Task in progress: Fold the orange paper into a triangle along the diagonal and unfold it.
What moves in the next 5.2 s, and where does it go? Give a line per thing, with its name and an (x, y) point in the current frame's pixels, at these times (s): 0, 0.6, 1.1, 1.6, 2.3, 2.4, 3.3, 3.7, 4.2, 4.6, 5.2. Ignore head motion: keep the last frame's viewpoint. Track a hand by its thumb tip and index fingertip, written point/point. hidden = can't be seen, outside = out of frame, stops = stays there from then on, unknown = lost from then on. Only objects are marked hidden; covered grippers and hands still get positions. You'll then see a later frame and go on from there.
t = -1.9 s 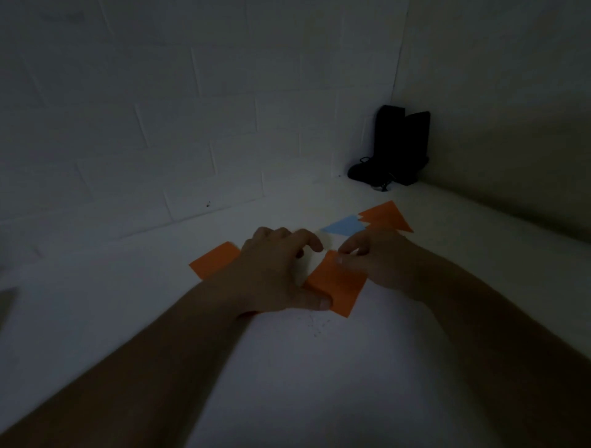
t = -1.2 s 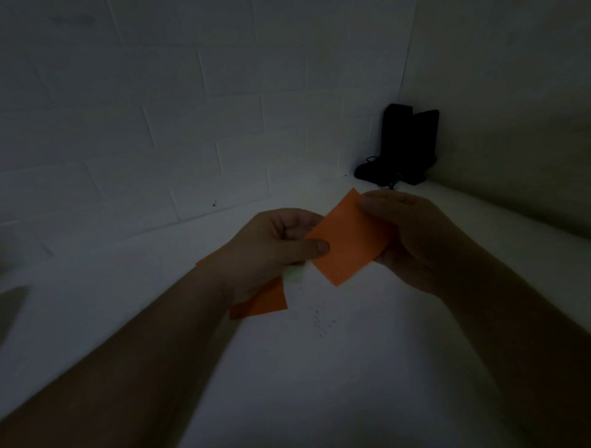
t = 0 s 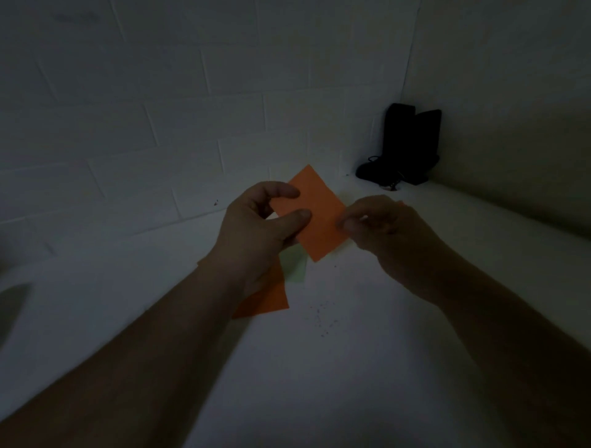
orange square paper: (314, 212) (323, 209) (325, 215) (322, 239) (312, 268) (314, 267) (329, 246) (326, 245) (321, 241) (318, 239) (324, 246)
left hand: (307, 216)/(298, 198) (322, 231)/(322, 202) (320, 232)/(322, 208) (315, 231)/(325, 207) (314, 239)/(327, 235) (314, 234)/(327, 234) (328, 232)/(330, 214) (320, 228)/(327, 216) (316, 226)/(322, 214) (312, 225)/(320, 213) (315, 227)/(325, 223)
right hand: (341, 223)/(337, 225) (338, 236)/(340, 219) (336, 242)/(343, 224) (342, 265)/(342, 249) (338, 262)/(330, 254) (344, 255)/(336, 253) (342, 223)/(348, 216) (345, 216)/(346, 213) (360, 216)/(359, 209) (361, 219)/(358, 209) (357, 221)/(358, 220)

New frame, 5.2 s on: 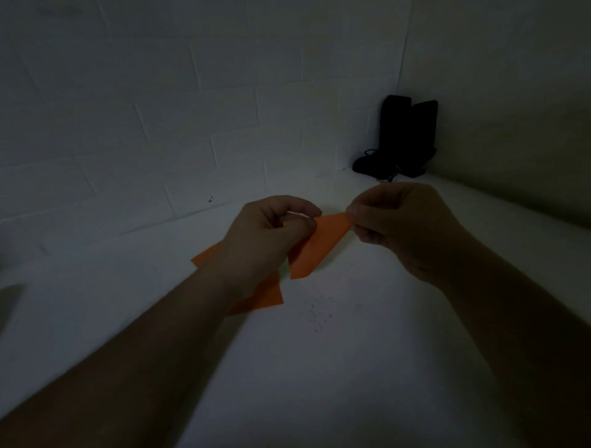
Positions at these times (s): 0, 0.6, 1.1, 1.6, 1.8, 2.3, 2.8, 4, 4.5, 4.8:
orange square paper: (318, 240) (313, 229) (311, 236) (318, 255) (328, 209) (314, 195) (325, 192) (327, 191) (324, 192) (321, 192)
left hand: (307, 220)/(318, 216) (310, 213)/(312, 201) (320, 220)/(302, 174) (328, 240)/(308, 168) (318, 205)/(287, 167) (332, 217)/(313, 188) (314, 211)/(307, 194) (323, 221)/(326, 215) (317, 222)/(320, 220) (315, 223)/(319, 222)
right hand: (350, 214)/(351, 212) (353, 215)/(353, 201) (343, 222)/(343, 185) (336, 249)/(327, 211) (348, 217)/(350, 179) (338, 207)/(343, 179) (345, 200)/(358, 171) (331, 211)/(339, 192) (332, 209)/(353, 174) (335, 206)/(354, 175)

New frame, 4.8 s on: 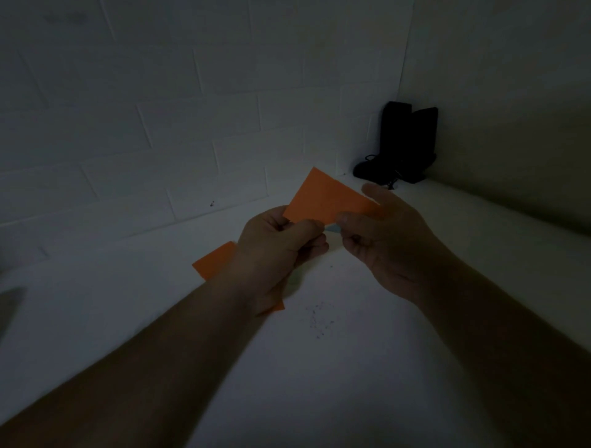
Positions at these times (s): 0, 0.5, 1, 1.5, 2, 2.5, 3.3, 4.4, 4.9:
orange square paper: (323, 199) (322, 198) (319, 195) (316, 195) (313, 194) (309, 189) (312, 191) (332, 233) (334, 210)
left hand: (317, 229)/(321, 229) (314, 228)/(318, 229) (311, 226)/(315, 228) (307, 225)/(309, 228) (305, 225)/(306, 226) (300, 216)/(298, 219) (290, 205)/(264, 180) (307, 219)/(308, 229) (311, 219)/(315, 219)
right hand: (337, 212)/(356, 182) (341, 208)/(360, 179) (349, 205)/(369, 172) (356, 204)/(373, 169) (358, 201)/(373, 174) (360, 204)/(374, 176) (368, 239)/(352, 203) (343, 238)/(337, 195) (350, 213)/(353, 193)

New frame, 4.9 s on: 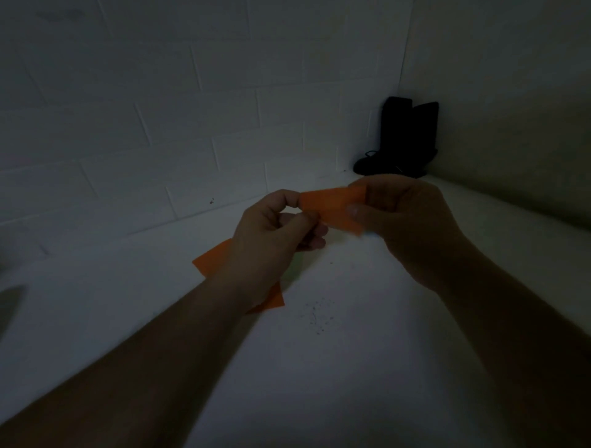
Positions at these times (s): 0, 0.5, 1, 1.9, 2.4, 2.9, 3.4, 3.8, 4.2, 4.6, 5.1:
orange square paper: (333, 206) (331, 195) (339, 191) (334, 197) (335, 203) (339, 201) (345, 202) (339, 197) (349, 197) (344, 200) (337, 195)
left hand: (310, 216)/(314, 215) (304, 210)/(310, 202) (314, 219)/(314, 209) (307, 207)/(315, 210) (309, 210)/(318, 215) (310, 213)/(313, 218) (316, 223)/(314, 213) (311, 217)/(310, 211) (321, 221)/(322, 217) (315, 224)/(321, 216) (312, 220)/(313, 214)
right hand: (349, 208)/(352, 189) (344, 211)/(337, 189) (345, 209)/(340, 202) (352, 197)/(350, 200) (348, 204)/(353, 207) (350, 209)/(360, 201) (354, 209)/(373, 180) (341, 208)/(361, 176) (334, 219)/(349, 179) (332, 217)/(358, 172) (347, 210)/(370, 167)

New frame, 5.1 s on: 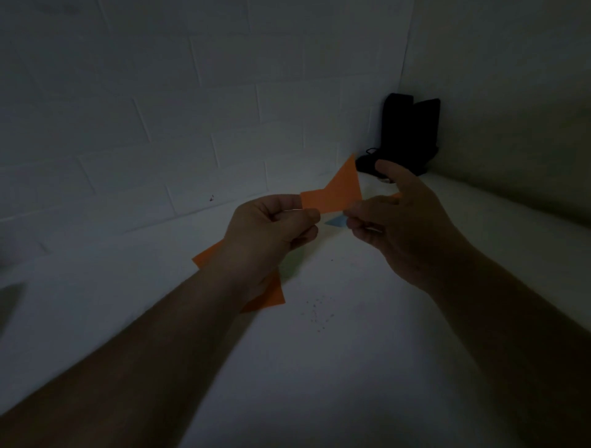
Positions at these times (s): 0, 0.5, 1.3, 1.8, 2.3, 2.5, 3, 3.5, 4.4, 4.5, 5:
orange square paper: (338, 192) (342, 194) (333, 222) (338, 223) (356, 238) (354, 237) (354, 241) (358, 251) (338, 206) (335, 215) (337, 229)
left hand: (313, 217)/(314, 211) (309, 218)/(310, 161) (318, 212)/(313, 191) (305, 204)/(314, 207) (324, 217)/(332, 208) (324, 213)/(333, 209) (322, 208)/(333, 220) (329, 211)/(332, 211) (322, 203)/(317, 212) (324, 201)/(313, 194) (311, 201)/(310, 203)
right hand: (348, 207)/(371, 164) (357, 210)/(379, 172) (345, 210)/(345, 216) (351, 208)/(358, 219) (341, 207)/(342, 199) (344, 206)/(342, 200) (339, 205)/(338, 199) (338, 206)/(335, 211) (352, 191)/(354, 202) (347, 196)/(346, 208) (339, 205)/(343, 210)

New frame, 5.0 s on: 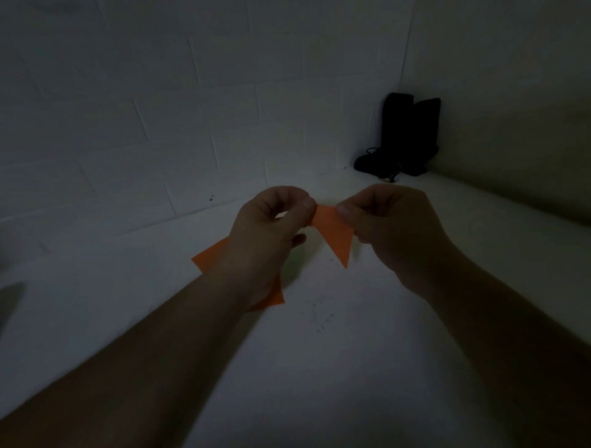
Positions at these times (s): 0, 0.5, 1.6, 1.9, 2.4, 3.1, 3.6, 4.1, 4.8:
orange square paper: (336, 229) (341, 200) (329, 221) (317, 233) (331, 212) (322, 193) (331, 184) (328, 183) (321, 184)
left hand: (311, 201)/(309, 202) (336, 235)/(335, 221) (315, 220)/(313, 195) (309, 212)/(301, 190) (324, 225)/(330, 212) (308, 224)/(324, 195) (309, 229)/(319, 193) (320, 219)/(289, 170) (316, 213)/(291, 190)
right hand: (339, 204)/(343, 210) (359, 184)/(355, 199) (344, 212)/(343, 185) (318, 242)/(321, 225) (345, 206)/(364, 200) (334, 223)/(336, 214) (348, 207)/(356, 195) (345, 204)/(360, 182) (350, 203)/(363, 176)

